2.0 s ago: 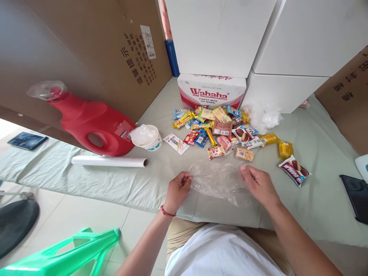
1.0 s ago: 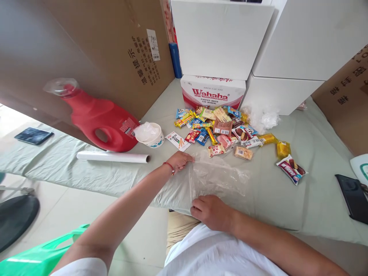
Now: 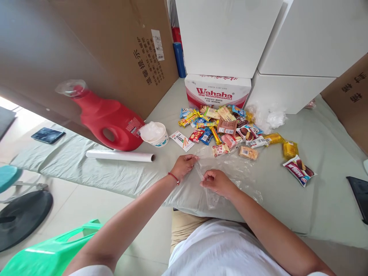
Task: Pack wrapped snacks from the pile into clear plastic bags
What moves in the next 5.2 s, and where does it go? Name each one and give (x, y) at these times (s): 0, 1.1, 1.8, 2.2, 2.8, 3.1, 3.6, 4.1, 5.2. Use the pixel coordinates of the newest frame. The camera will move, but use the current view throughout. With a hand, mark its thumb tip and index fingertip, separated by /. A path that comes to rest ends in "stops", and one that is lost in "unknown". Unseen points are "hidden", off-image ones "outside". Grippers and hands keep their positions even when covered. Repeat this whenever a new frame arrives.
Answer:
orange cracker packet: (248, 153) (248, 153) (248, 152) (269, 156) (218, 174) (215, 172) (215, 181) (216, 178) (216, 178)
small red snack packet: (197, 136) (197, 136) (197, 136) (197, 136) (197, 136) (197, 136) (197, 136) (197, 136) (218, 167)
left hand: (202, 157)/(199, 161) (208, 170)/(211, 164) (205, 168)/(204, 156) (206, 169)/(204, 156) (204, 167)/(204, 156) stops
right hand: (201, 185)/(204, 185) (186, 208)/(187, 210) (250, 158)/(250, 146) (266, 161)/(268, 154) (225, 165)/(227, 171) (226, 179)/(220, 169) (217, 186)/(210, 176) (213, 146)/(206, 142) (219, 158)/(215, 159)

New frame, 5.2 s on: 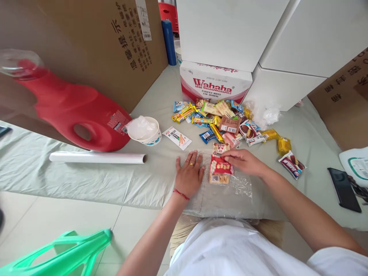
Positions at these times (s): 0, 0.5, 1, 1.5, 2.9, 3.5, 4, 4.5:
clear plastic sheet: (221, 190) (221, 190) (221, 190) (220, 187) (221, 168) (216, 171) (217, 175) (214, 177)
small red snack packet: (221, 166) (217, 177) (220, 177) (220, 177) (222, 173) (216, 174) stops
left hand: (203, 167)/(202, 155) (201, 166)/(200, 155) (189, 190)/(202, 179) (183, 204)/(188, 205) (215, 175)/(220, 173) (213, 179)/(216, 178) (201, 171)/(192, 159) (195, 171)/(189, 174)
right hand: (224, 157)/(218, 158) (222, 189)/(214, 178) (243, 229)/(233, 208) (248, 200)/(239, 199) (216, 154)/(216, 150) (221, 174)/(213, 171) (223, 181)/(210, 176) (222, 186)/(208, 183)

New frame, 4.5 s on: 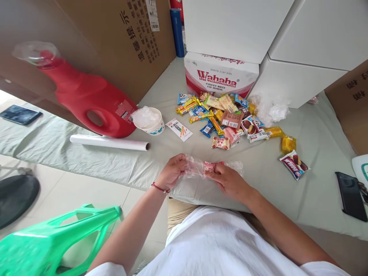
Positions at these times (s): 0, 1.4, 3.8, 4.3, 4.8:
clear plastic sheet: (208, 168) (231, 163) hidden hidden outside
clear plastic sheet: hidden hidden hidden (267, 109) (275, 114)
left hand: (191, 161)/(186, 163) (230, 170)/(234, 170) (172, 177)/(176, 176) stops
right hand: (217, 179)/(204, 174) (244, 166)/(235, 166) (284, 116)/(281, 117) (273, 108)/(270, 104) (281, 111)/(279, 111)

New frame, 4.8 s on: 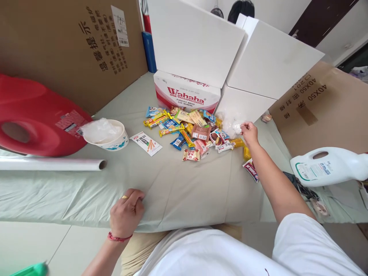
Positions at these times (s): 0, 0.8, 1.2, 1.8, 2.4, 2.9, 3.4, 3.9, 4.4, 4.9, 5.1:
clear plastic sheet: (237, 128) (218, 152) (191, 176) (192, 183) (194, 180) (185, 179) (194, 171) (198, 174) (200, 173) (200, 178) (201, 176)
left hand: (135, 198)/(142, 198) (158, 188)/(162, 189) (191, 178)/(192, 180) (184, 176)/(184, 178) (185, 186)/(179, 172) (184, 173)/(181, 180) (188, 174)/(181, 177) (188, 181)/(181, 168) (197, 186)/(194, 186) (198, 184)/(193, 183) (187, 177)/(188, 180)
right hand: (240, 126)/(240, 126) (222, 149)/(222, 146) (198, 172)/(195, 166) (209, 169)/(203, 173) (206, 176)/(207, 176) (193, 191)/(194, 181) (202, 180)/(202, 179) (209, 180)/(210, 179) (207, 181)/(209, 178) (205, 187)/(207, 187) (209, 187)/(209, 189)

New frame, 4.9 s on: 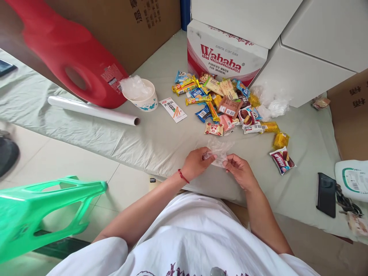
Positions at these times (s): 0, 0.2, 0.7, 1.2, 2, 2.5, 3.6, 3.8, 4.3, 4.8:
clear plastic sheet: (219, 153) (221, 151) (218, 165) (210, 163) (208, 155) (209, 161) (212, 161) (215, 158) (205, 159) (209, 157)
left hand: (217, 157)/(211, 156) (207, 148)/(207, 152) (210, 160)/(212, 164) (182, 153)/(179, 154) (190, 131)/(186, 127) (185, 158)/(196, 155) (207, 144)/(204, 147) (193, 141)/(189, 143) (172, 140)/(169, 137) (191, 172)/(196, 173)
right hand: (223, 162)/(224, 163) (227, 163)/(226, 165) (224, 154)/(222, 151) (237, 153)/(237, 152) (235, 158)/(236, 161) (238, 167)/(238, 168) (230, 149)/(232, 150) (241, 149)/(243, 150) (240, 148)/(242, 150) (239, 154)/(240, 156)

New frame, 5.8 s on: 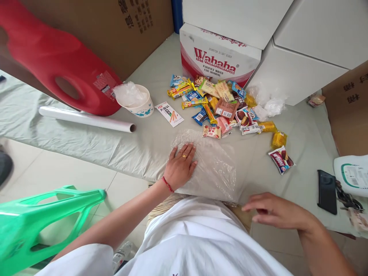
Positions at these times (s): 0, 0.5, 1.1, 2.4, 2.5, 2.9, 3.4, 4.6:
brown snack packet with barcode: (226, 109) (226, 109) (224, 109) hidden hidden (250, 110) stops
pale yellow wafer packet: (224, 91) (224, 91) (224, 91) (221, 90) (224, 79) hidden hidden hidden
green-edged wafer packet: (210, 88) (210, 88) (210, 88) (210, 88) (210, 88) (205, 88) (205, 81) (234, 153)
left hand: (196, 161)/(197, 148) (188, 157)/(188, 145) (187, 147)/(188, 135) stops
right hand: (250, 212)/(239, 206) (226, 150)/(225, 149) (228, 116)/(229, 102) (226, 96)/(228, 91) (229, 87)/(229, 86) (213, 97)/(213, 88) (211, 87)/(213, 83) (240, 152)/(235, 148)

